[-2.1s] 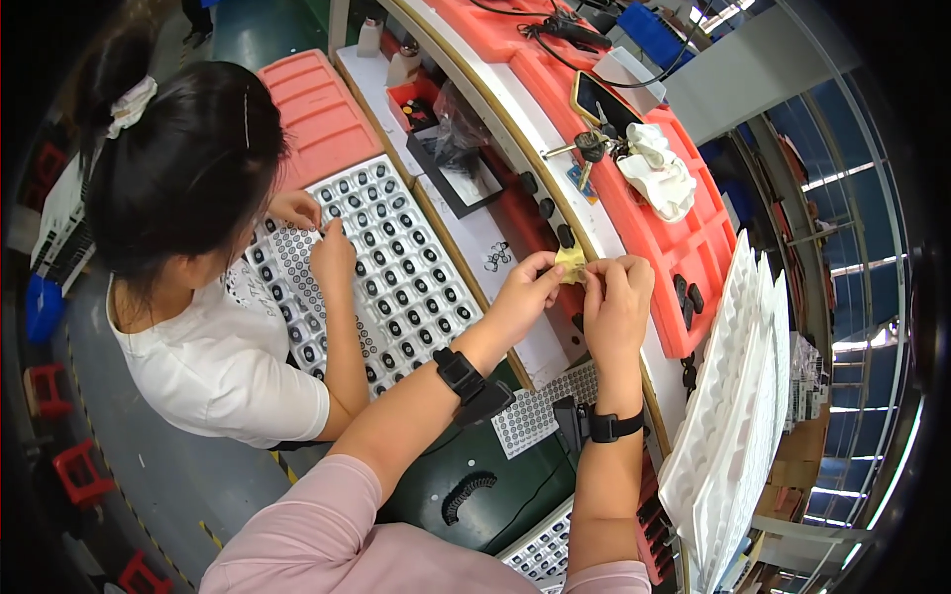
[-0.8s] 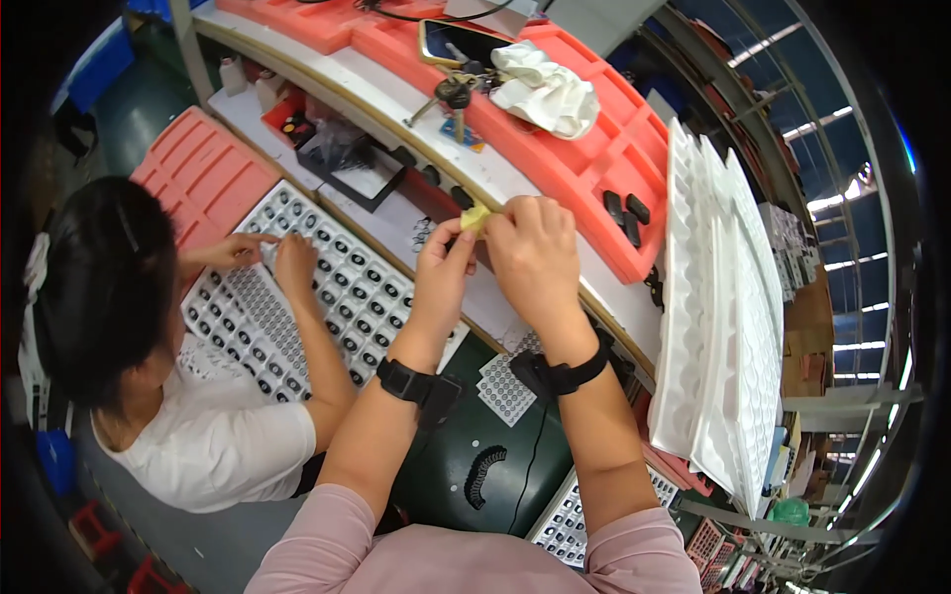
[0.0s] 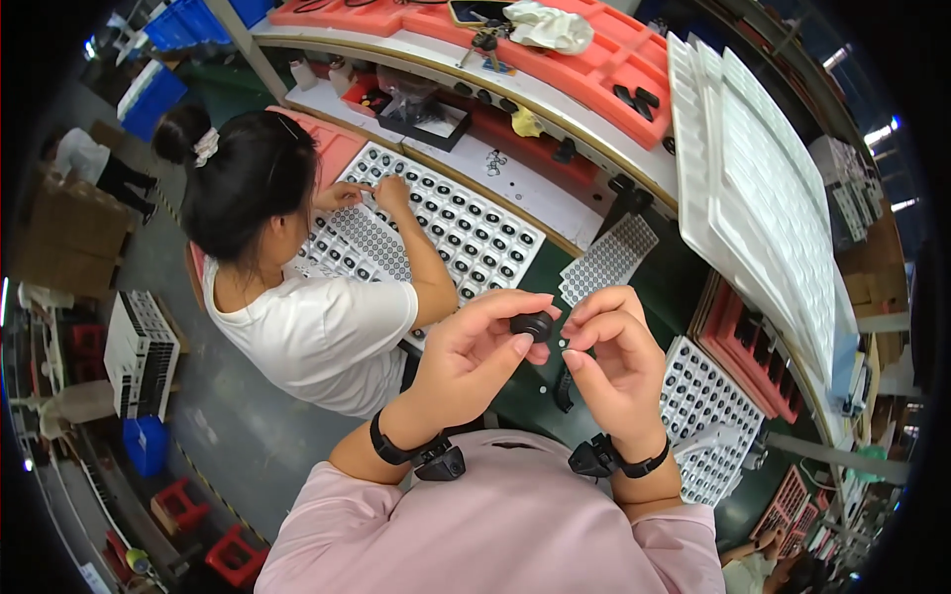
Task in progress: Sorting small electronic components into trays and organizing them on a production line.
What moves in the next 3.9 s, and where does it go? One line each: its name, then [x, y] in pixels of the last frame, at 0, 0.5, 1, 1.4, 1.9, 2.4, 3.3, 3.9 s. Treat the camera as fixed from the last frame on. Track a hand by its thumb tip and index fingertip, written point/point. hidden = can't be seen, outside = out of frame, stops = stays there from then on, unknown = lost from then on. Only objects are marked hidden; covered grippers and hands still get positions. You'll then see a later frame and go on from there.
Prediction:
black oval component: [530, 325] [571, 407] [594, 418] [585, 398] [447, 378] [494, 358] [632, 322] [651, 150]
stack of white plastic trays: [758, 200] [758, 200] [758, 200] [758, 200] [758, 200] [758, 200] [758, 200] [753, 179]
left hand: [530, 342]/[547, 298] [554, 415]/[593, 396] [572, 421]/[620, 413] [571, 409]/[608, 381] [447, 385]/[456, 375] [494, 364]/[504, 356] [624, 321]/[648, 304] [663, 150]/[674, 134]
right hand: [562, 355]/[575, 344] [580, 422]/[594, 422] [596, 423]/[616, 426] [598, 418]/[616, 414] [578, 577]/[587, 578] [396, 591]/outside [795, 349]/[759, 319] [791, 302]/[768, 273]

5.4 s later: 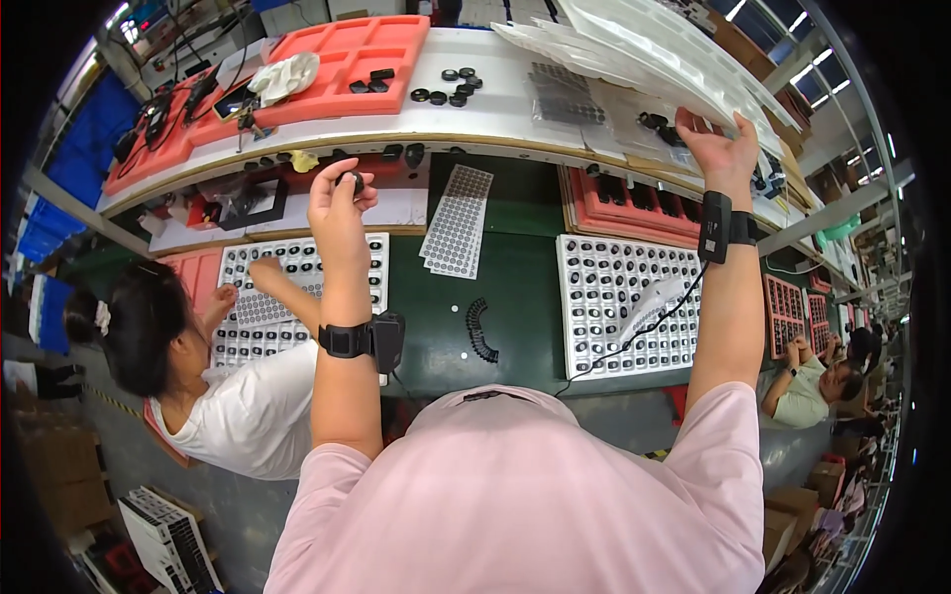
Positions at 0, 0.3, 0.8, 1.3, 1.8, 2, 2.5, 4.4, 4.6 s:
black oval component: [351, 183] [354, 185] [384, 210] [411, 204] [394, 134] [423, 114] [405, 87] [435, 55] [409, 38]
stack of white plastic trays: [654, 52] [652, 60] [623, 89] [613, 104] stops
black round component: [421, 95] [421, 95] [421, 95] [421, 95] [421, 95] [421, 95] hidden [430, 59] [404, 41]
black round component: [438, 98] [438, 98] [438, 98] [438, 98] [438, 98] [438, 98] hidden [481, 116] [477, 116]
left hand: [347, 175]/[352, 161] [352, 177]/[357, 163] [383, 205]/[388, 192] [410, 203]/[412, 187] [397, 138]/[393, 122] [425, 124]/[420, 111] [405, 101]/[398, 89] [430, 76]/[432, 62] [408, 54]/[406, 41]
right hand: [731, 114]/[712, 108] [732, 123]/[711, 116] [708, 160]/[687, 146] [708, 196]/[673, 175] [590, 229]/[572, 218] [511, 208]/[493, 191] [422, 99]/[413, 88] [481, 119]/[486, 105] [480, 120]/[484, 108]

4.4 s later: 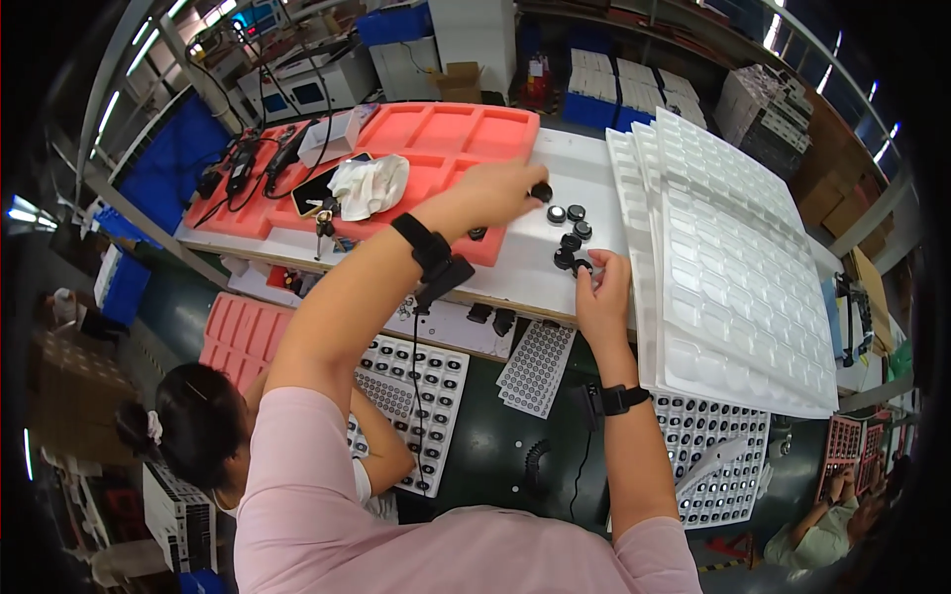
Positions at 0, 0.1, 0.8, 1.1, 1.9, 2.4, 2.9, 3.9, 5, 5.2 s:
black oval component: [541, 192] [512, 159] [440, 133] stops
black round component: [535, 193] [506, 160] [452, 151] [436, 149] stops
black round component: [576, 214] [576, 214] [576, 214] [576, 214] [576, 214] [575, 208] [454, 112] [457, 120] stops
black round component: [582, 230] [582, 230] [582, 230] [582, 230] [582, 230] [582, 230] [582, 230] [588, 227] [434, 135] [438, 139]
black round component: [571, 244] [571, 244] [571, 244] [571, 244] [571, 244] [571, 244] [571, 244] hidden [423, 144] [431, 147]
left hand: [534, 208]/[537, 188] [512, 172]/[510, 153] [442, 136]/[430, 121] [436, 142]/[433, 139] [548, 206]/[565, 185] [560, 212]/[577, 200] [454, 118]/[450, 118] [577, 244]/[571, 225] [426, 133]/[422, 134] [430, 133]/[427, 136]
right hand: [582, 270]/[591, 254] [581, 272]/[587, 258] [574, 281]/[578, 268] [573, 281]/[577, 269] [575, 282]/[577, 268] [574, 281]/[575, 268] [571, 289]/[573, 280] [577, 288]/[576, 281] [574, 295]/[574, 288] [577, 296]/[575, 289]

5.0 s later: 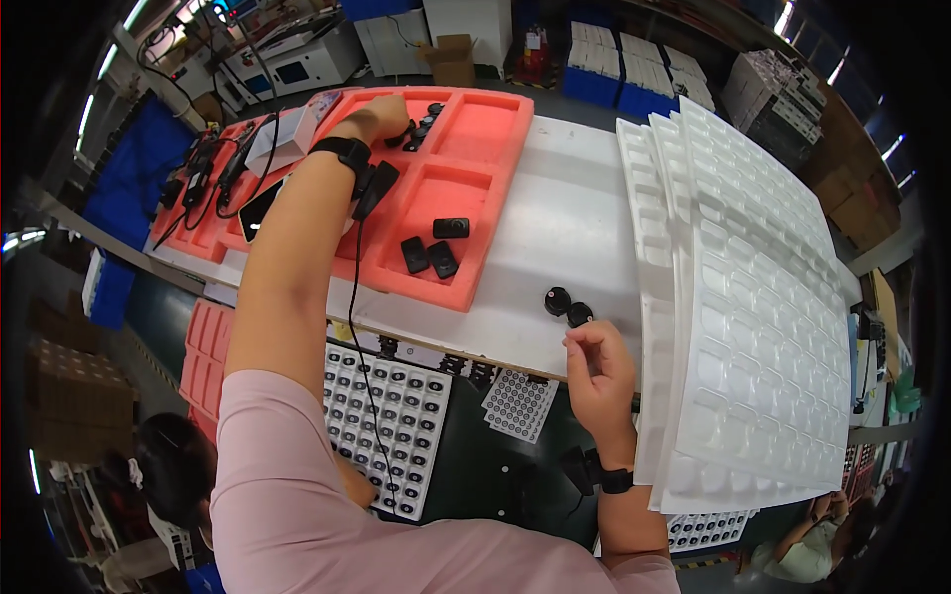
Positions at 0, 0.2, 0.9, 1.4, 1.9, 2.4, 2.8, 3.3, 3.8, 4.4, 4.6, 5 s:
black round component: [557, 301] [557, 301] [482, 153] [444, 91] hidden hidden hidden hidden hidden hidden hidden hidden
left hand: [402, 123]/[398, 124] [406, 125]/[404, 128] [574, 326]/[585, 298] [456, 101]/[445, 90] [434, 106]/[430, 104] [510, 72]/[492, 56] [212, 184]/[240, 155] [271, 350]/[285, 346] [429, 370]/[440, 373] [472, 380]/[479, 375] [479, 404]/[478, 386] [622, 332]/[595, 299]
right hand: [570, 345]/[570, 338] [574, 346]/[572, 338] [575, 347]/[575, 338] [575, 356]/[574, 349] [584, 361]/[581, 355] [608, 332]/[607, 324] [601, 318]/[600, 309] [604, 312]/[604, 304] [601, 312]/[601, 303] [589, 321]/[587, 315] [550, 397]/[547, 395] [838, 462]/[843, 436]

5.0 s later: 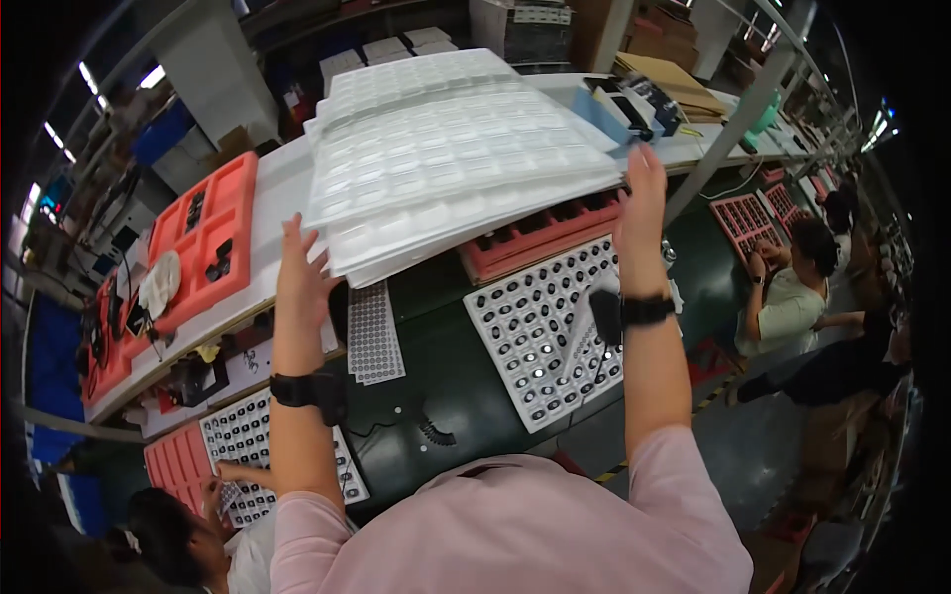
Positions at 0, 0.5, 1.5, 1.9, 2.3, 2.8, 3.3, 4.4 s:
stack of white plastic trays: [453, 156] [431, 147] [310, 72] [329, 126] [348, 168] [319, 131] [354, 105] [375, 125]
clear bag of dark parts: hidden hidden [388, 177] [388, 177] [388, 177] [388, 177] [406, 177] [711, 256]
left hand: [304, 221]/[309, 225] [311, 208]/[313, 204] [98, 164]/[136, 127] [208, 234]/[224, 223] [328, 264]/[277, 211] [302, 237]/[270, 173] [308, 245]/[273, 183] [335, 236]/[319, 173]
right hand: [615, 161]/[615, 148] [569, 133]/[568, 130] outside [506, 49]/[498, 49] [487, 120]/[483, 116] [446, 134]/[450, 131] [404, 164]/[410, 165] [727, 284]/[730, 279]

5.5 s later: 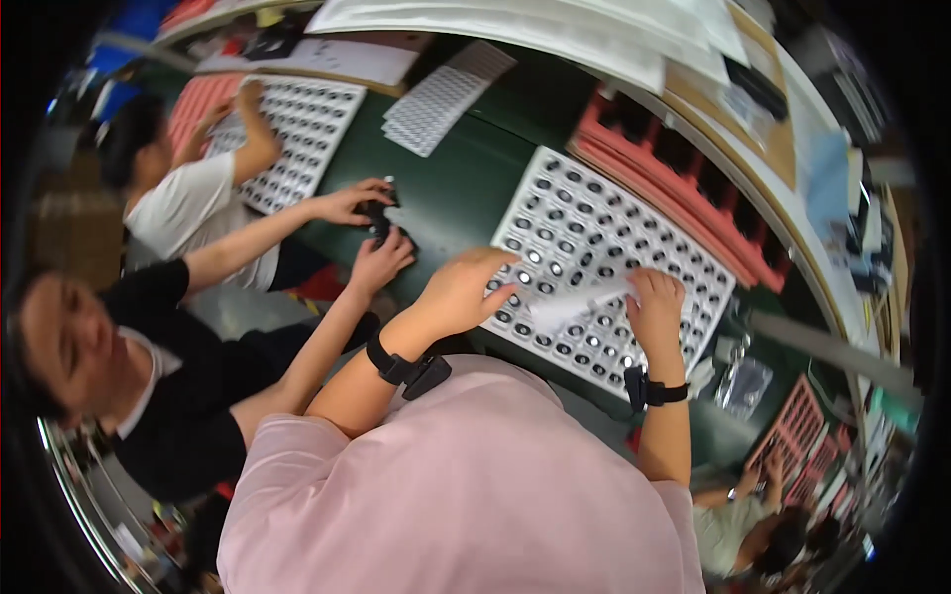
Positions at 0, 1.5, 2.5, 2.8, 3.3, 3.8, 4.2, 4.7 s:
white sticker sheet strip: [580, 303] [351, 210] [259, 170] [362, 236] [405, 352] [361, 348] [431, 447] [524, 455]
stool with cream seat: hidden [497, 380] [437, 416] [434, 413] [489, 384] [481, 357] hidden hidden
left hand: [519, 295]/[521, 268] [335, 266]/[339, 267] [311, 276]/[321, 283] [351, 311]/[357, 309] [367, 373]/[374, 371] [327, 370]/[337, 362] [480, 377]/[494, 362] [499, 390]/[514, 375]
right hand: [631, 302]/[632, 280] [529, 414]/[528, 407] [434, 452]/[438, 449] [452, 380]/[457, 380] [517, 368]/[521, 358] [538, 403]/[535, 386] [551, 407]/[572, 347] [603, 409]/[625, 390]

